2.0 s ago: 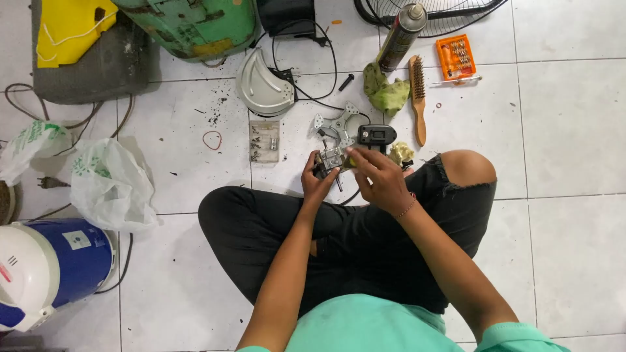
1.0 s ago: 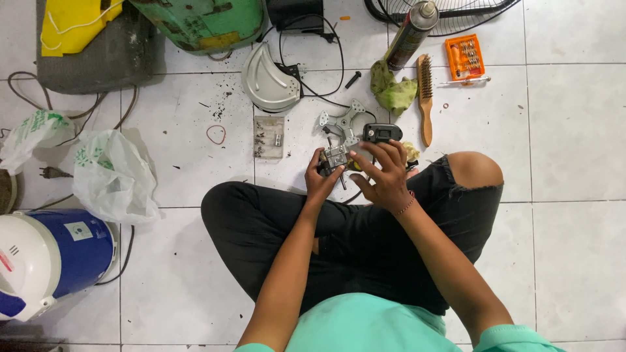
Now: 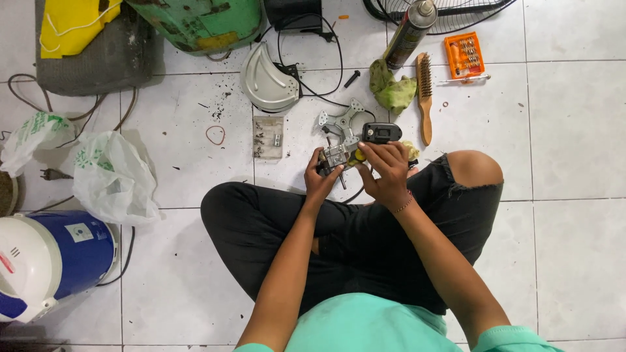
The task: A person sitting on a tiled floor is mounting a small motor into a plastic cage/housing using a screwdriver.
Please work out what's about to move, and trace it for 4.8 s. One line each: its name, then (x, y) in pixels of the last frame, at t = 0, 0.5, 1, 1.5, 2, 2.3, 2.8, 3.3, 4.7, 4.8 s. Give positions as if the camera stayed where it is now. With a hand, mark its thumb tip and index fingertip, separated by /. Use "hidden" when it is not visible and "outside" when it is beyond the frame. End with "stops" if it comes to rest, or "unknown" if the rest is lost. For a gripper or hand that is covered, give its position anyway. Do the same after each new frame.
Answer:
right hand: (353, 161)/(355, 144) (358, 164)/(354, 148) (357, 164)/(357, 148) (361, 163)/(351, 147) (358, 155)/(353, 148) (352, 161)/(352, 149) (345, 163)/(344, 148) (353, 160)/(343, 148) (351, 155)/(348, 141) (349, 153)/(344, 135)

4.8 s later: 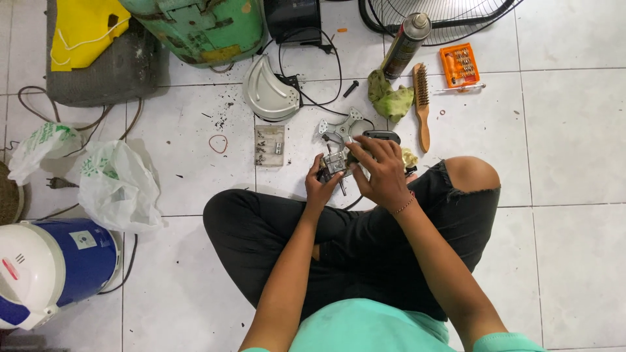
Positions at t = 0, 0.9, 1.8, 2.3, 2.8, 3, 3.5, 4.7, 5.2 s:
right hand: (349, 160)/(343, 143) (351, 162)/(351, 149) (353, 160)/(349, 141) (358, 155)/(357, 139) (343, 170)/(336, 153) (354, 157)/(354, 139) (354, 163)/(345, 146) (348, 163)/(350, 142) (352, 165)/(341, 151)

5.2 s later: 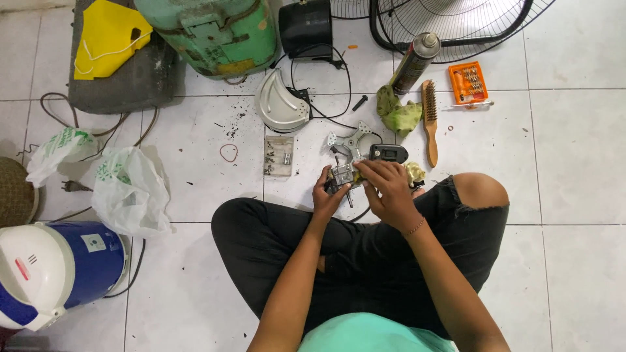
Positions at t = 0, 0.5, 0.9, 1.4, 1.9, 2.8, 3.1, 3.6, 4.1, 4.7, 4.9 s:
right hand: (361, 177)/(351, 163) (362, 174)/(363, 161) (363, 172)/(363, 158) (368, 171)/(358, 158) (356, 169)/(359, 151) (361, 178)/(358, 164) (363, 179)/(364, 165) (364, 176)/(358, 161) (358, 175)/(359, 160) (367, 183)/(359, 164) (366, 182)/(363, 164)

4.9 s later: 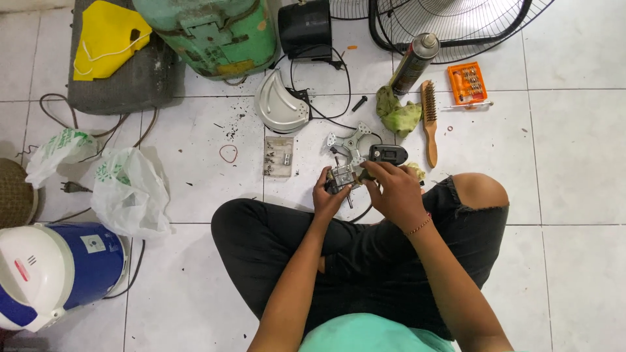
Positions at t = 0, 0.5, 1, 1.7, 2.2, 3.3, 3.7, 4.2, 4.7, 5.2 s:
right hand: (366, 181)/(362, 163) (367, 178)/(361, 154) (374, 177)/(369, 155) (367, 180)/(361, 162) (365, 169)/(374, 155) (360, 173)/(354, 155) (367, 175)/(359, 157) (362, 181)/(358, 163) (361, 180)/(361, 163) (382, 180)/(376, 160)

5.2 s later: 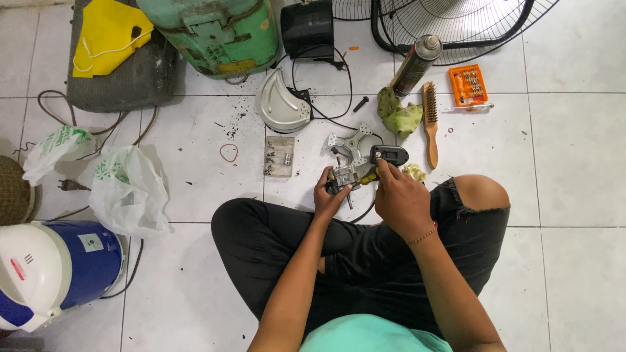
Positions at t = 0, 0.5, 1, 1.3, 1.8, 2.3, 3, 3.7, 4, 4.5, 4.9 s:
yellow and black screwdriver: (370, 177) (373, 178) (368, 168) (362, 170) (362, 168) (361, 172) (364, 173) (386, 177) (431, 144) (415, 135) (399, 140)
right hand: (383, 180)/(377, 160) (391, 183)/(393, 174) (370, 173)/(373, 145) (360, 178)/(361, 156) (365, 175)/(362, 154) (366, 172)/(360, 155) (372, 173)/(364, 158) (381, 173)/(395, 157) (419, 134)/(434, 120) (409, 125)/(424, 124) (404, 144)/(413, 139)

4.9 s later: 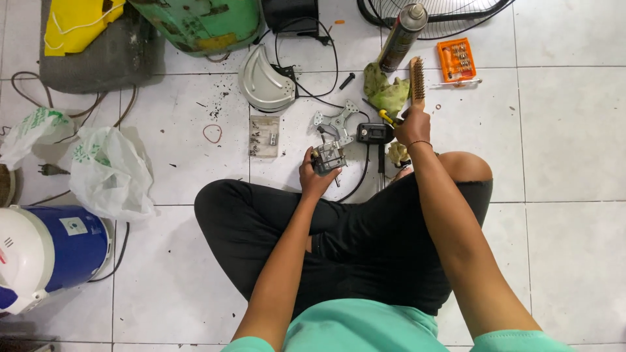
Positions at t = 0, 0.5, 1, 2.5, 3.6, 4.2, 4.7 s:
small metal electric motor: (329, 157) (327, 159) (313, 167) (315, 166) (314, 167) (316, 167) (310, 169)
yellow and black screwdriver: (385, 116) (366, 119) stops
cream plastic gear housing: (398, 153) (398, 153) (398, 153) (398, 153) (398, 153) (383, 159) (328, 161)
left hand: (341, 169)/(312, 148) (329, 172)/(303, 149) (311, 180)/(308, 160) (323, 183)/(301, 149) (321, 180)/(301, 152) (325, 184)/(304, 154) (352, 188)/(316, 147)
right hand: (394, 122)/(403, 117) (374, 128)/(371, 118) (318, 165)/(316, 157) (336, 138)/(339, 134) (347, 144)/(345, 143) (379, 152)/(395, 142) (333, 167)/(347, 156)

